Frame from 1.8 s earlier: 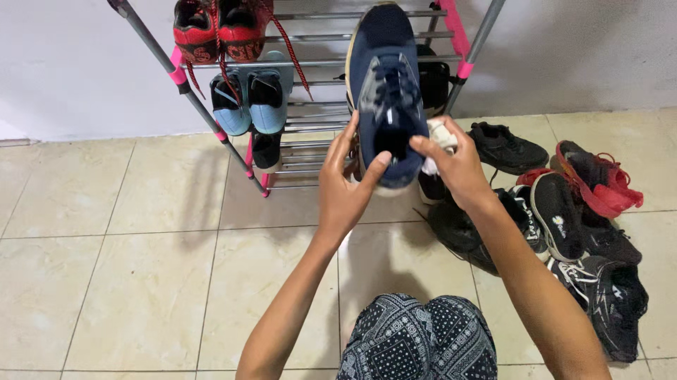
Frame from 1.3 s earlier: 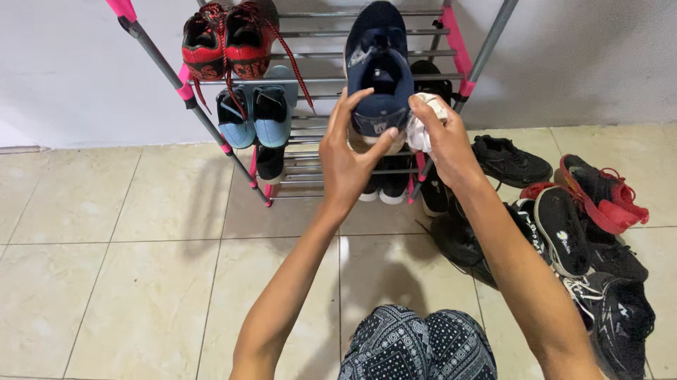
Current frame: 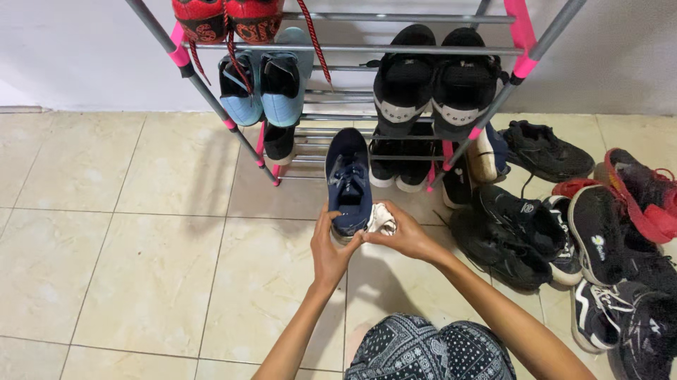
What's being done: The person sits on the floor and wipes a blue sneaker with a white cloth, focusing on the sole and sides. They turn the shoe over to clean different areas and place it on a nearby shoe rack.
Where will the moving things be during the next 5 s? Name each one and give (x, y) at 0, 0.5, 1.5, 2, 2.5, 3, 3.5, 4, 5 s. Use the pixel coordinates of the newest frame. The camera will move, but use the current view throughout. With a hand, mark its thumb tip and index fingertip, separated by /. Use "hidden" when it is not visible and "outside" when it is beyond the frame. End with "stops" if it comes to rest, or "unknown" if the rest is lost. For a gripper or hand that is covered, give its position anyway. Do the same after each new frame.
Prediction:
navy blue sneaker: (349, 185) (376, 147) (390, 126) stops
navy blue sneaker: (488, 154) (488, 154) (488, 154) (486, 142) (477, 151) (451, 228) (469, 251) (479, 246) (457, 242)
white cloth: (381, 220) (404, 177) (467, 170) (491, 167) (478, 188) (486, 279) (507, 263) (490, 253) (478, 252)
left hand: (360, 233)/(340, 214) (383, 187)/(367, 170) (393, 164)/(365, 144) (439, 213)/(438, 203) (434, 215)/(429, 201) (433, 198)/(421, 187) (463, 231)/(462, 215) (469, 252)/(469, 240) (463, 259)/(453, 237)
right hand: (365, 239)/(367, 207) (391, 183)/(397, 166) (429, 181)/(434, 170) (480, 169)/(514, 156) (472, 191)/(487, 179) (480, 286)/(480, 253) (504, 266)/(509, 256) (486, 249)/(493, 240) (477, 249)/(477, 245)

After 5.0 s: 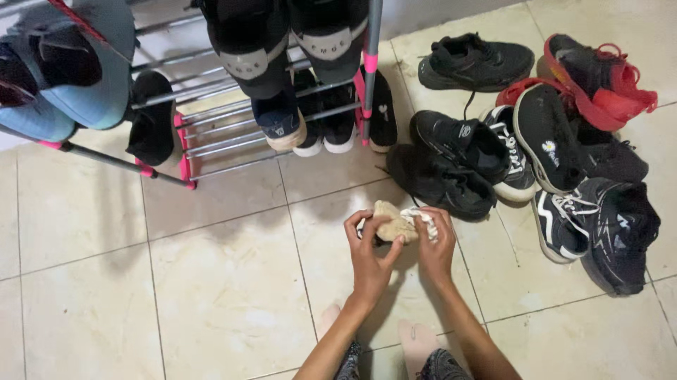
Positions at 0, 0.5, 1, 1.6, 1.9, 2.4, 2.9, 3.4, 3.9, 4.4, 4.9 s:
navy blue sneaker: (388, 225) (380, 214) (387, 211) (392, 210) (396, 216) (397, 223) (394, 232) (394, 239) (398, 239) (405, 236) (418, 238)
white cloth: (419, 222) (415, 221) (424, 213) (429, 213) (424, 223) (431, 226) (421, 225) (425, 218) (408, 224) (434, 222) (411, 220)
left hand: (402, 238)/(385, 218) (384, 234)/(378, 206) (388, 235)/(384, 210) (392, 230)/(389, 204) (394, 229)/(388, 207) (390, 231)/(388, 208) (391, 243)/(384, 207) (378, 238)/(360, 217) (357, 246)/(345, 227) (369, 252)/(359, 237) (390, 251)/(385, 224)
right hand: (417, 219)/(417, 215) (411, 222)/(410, 211) (420, 212)/(416, 200) (425, 209)/(422, 201) (420, 225)/(416, 210) (425, 223)/(423, 214) (416, 230)/(420, 220) (417, 225)/(422, 215) (409, 231)/(405, 227) (423, 225)/(434, 216) (413, 231)/(410, 222)

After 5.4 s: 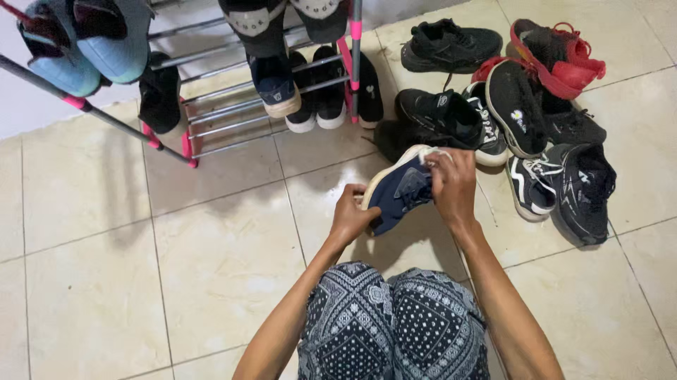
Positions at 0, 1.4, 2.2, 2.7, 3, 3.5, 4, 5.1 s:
navy blue sneaker: (402, 189) (395, 178) (392, 210) (397, 206) (399, 202) (397, 179) (395, 188) (394, 176)
white cloth: (434, 156) (411, 170) (395, 194) (421, 187) (431, 198) (428, 177) (405, 171) (433, 183)
left hand: (378, 210)/(364, 190) (371, 216)/(363, 183) (381, 219)/(381, 203) (383, 215)/(383, 204) (384, 219)/(382, 199) (396, 176)/(383, 144) (397, 187)/(393, 161) (390, 176)/(380, 154)
right hand: (431, 168)/(425, 160) (401, 184)/(399, 177) (391, 201)/(391, 195) (415, 196)/(411, 193) (424, 196)/(430, 191) (412, 178)/(428, 166) (411, 182)/(402, 171) (423, 180)/(423, 177)

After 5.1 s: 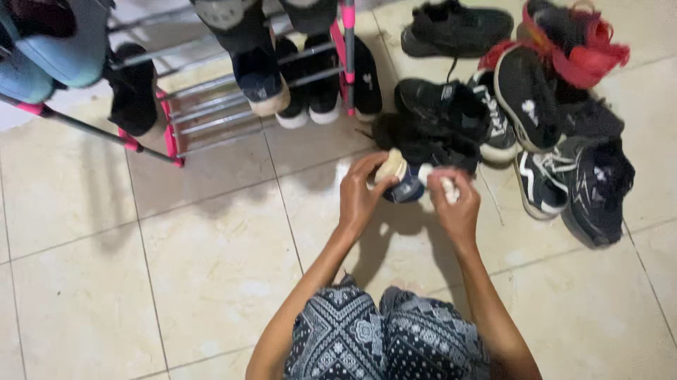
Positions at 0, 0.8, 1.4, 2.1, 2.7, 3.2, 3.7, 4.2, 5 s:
navy blue sneaker: (400, 177) (377, 188) (372, 188) (373, 196) (374, 201) (368, 186) (364, 192) stops
white cloth: (442, 184) (408, 180) (395, 197) (401, 184) (396, 171) (399, 174) (385, 167) (384, 226) (381, 214)
left hand: (396, 177)/(384, 152) (373, 189)/(358, 172) (363, 199)/(346, 185) (357, 205)/(344, 197) (370, 220)/(359, 197) (358, 215)/(349, 187) (345, 214)/(344, 192) (350, 208)/(350, 189) (355, 214)/(356, 198)
right hand: (431, 180)/(432, 177) (406, 179)/(403, 173) (391, 191)/(387, 185) (397, 184)/(391, 176) (392, 170)/(395, 164) (390, 172)/(393, 168) (381, 169)/(379, 164) (378, 228)/(374, 214) (376, 200)/(374, 198)

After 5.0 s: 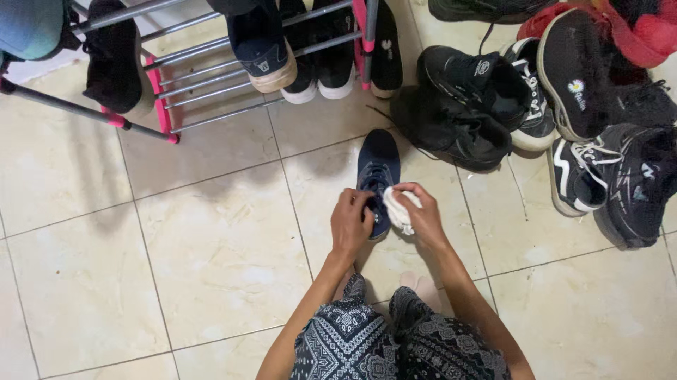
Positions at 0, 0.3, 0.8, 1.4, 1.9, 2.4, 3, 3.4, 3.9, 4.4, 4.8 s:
navy blue sneaker: (377, 180) (373, 178) (373, 177) (373, 182) (401, 168) (408, 186) (405, 191) (401, 193) (403, 193) (416, 193) (409, 214)
white cloth: (399, 210) (406, 204) (394, 200) (398, 208) (434, 169) (397, 180) (409, 176) (412, 186) (421, 187) (410, 220) (412, 191)
left hand: (369, 208)/(371, 191) (374, 208)/(376, 197) (382, 209)/(371, 196) (378, 149)/(368, 129) (387, 162)/(364, 135) (382, 194)/(373, 148) (372, 195)/(364, 173) (377, 197)/(372, 179) (380, 199)/(373, 173) (385, 211)/(380, 175) (387, 202)/(393, 185)
right hand: (394, 194)/(391, 191) (398, 202)/(399, 196) (394, 196)/(398, 187) (390, 192)/(397, 186) (424, 167)/(427, 159) (390, 193)/(393, 167) (420, 196)/(403, 180) (418, 192)/(411, 176) (426, 189)/(418, 168) (406, 211)/(401, 194) (422, 206)/(409, 195)

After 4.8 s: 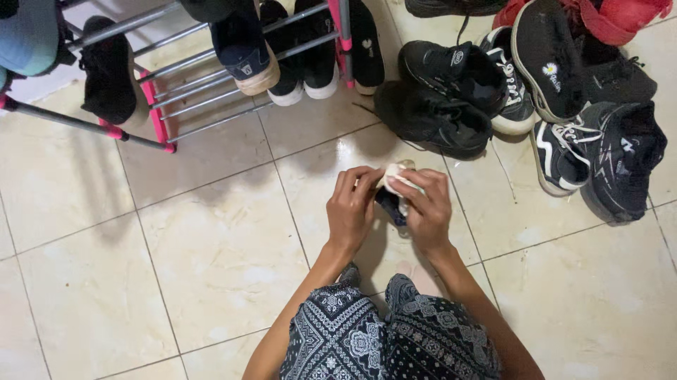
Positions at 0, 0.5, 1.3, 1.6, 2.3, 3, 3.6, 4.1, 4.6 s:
navy blue sneaker: (395, 198) (402, 195) (393, 197) (390, 193) (381, 189) (384, 181) (385, 182) (376, 180) (385, 177)
white cloth: (398, 178) (475, 167) (424, 178) (416, 173) (439, 168) (437, 189) (396, 181) (408, 157) (408, 153)
left hand: (374, 189)/(378, 171) (363, 196)/(371, 170) (362, 204)/(357, 185) (359, 205)/(354, 186) (336, 197)/(328, 186) (351, 222)/(338, 188) (365, 227)/(350, 218) (353, 221)/(342, 216) (365, 209)/(364, 197)
right hand: (409, 192)/(394, 181) (476, 164)/(494, 146) (432, 195)/(419, 179) (431, 191)/(423, 176) (449, 183)/(438, 166) (434, 194)/(436, 176) (412, 193)/(396, 178) (420, 176)/(403, 157) (425, 171)/(412, 152)

